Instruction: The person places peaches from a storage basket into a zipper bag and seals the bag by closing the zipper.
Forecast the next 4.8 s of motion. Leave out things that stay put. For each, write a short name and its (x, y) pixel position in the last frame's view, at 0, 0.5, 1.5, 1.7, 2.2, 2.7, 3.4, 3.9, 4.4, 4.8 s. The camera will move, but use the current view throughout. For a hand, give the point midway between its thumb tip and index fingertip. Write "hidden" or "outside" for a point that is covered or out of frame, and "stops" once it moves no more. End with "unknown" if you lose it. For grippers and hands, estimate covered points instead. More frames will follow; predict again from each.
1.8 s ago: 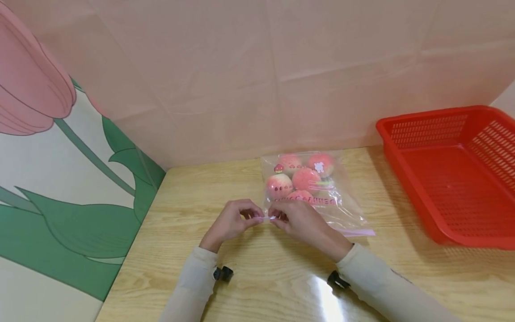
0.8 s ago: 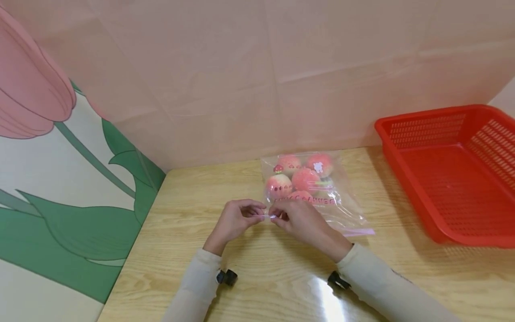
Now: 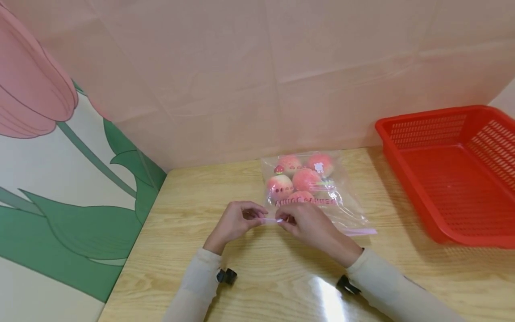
right hand: (288, 223) (288, 224) (290, 224) (291, 224) (294, 223) (295, 224) (303, 224) (308, 223) stops

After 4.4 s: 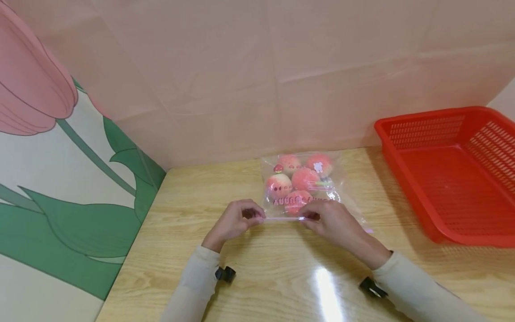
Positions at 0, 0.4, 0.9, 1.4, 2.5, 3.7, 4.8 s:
right hand: (309, 222) (309, 223) (313, 223) (319, 223) (332, 222) (336, 222) (344, 222)

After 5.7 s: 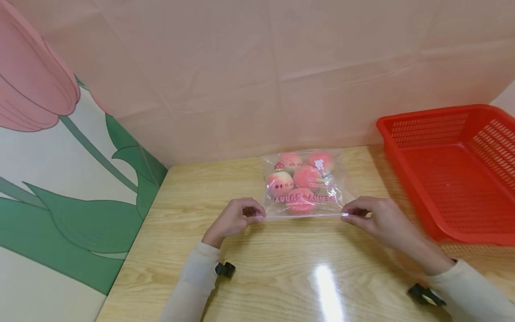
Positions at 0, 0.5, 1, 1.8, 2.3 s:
right hand: (353, 218) (358, 218) (362, 217) (372, 218) (373, 223)

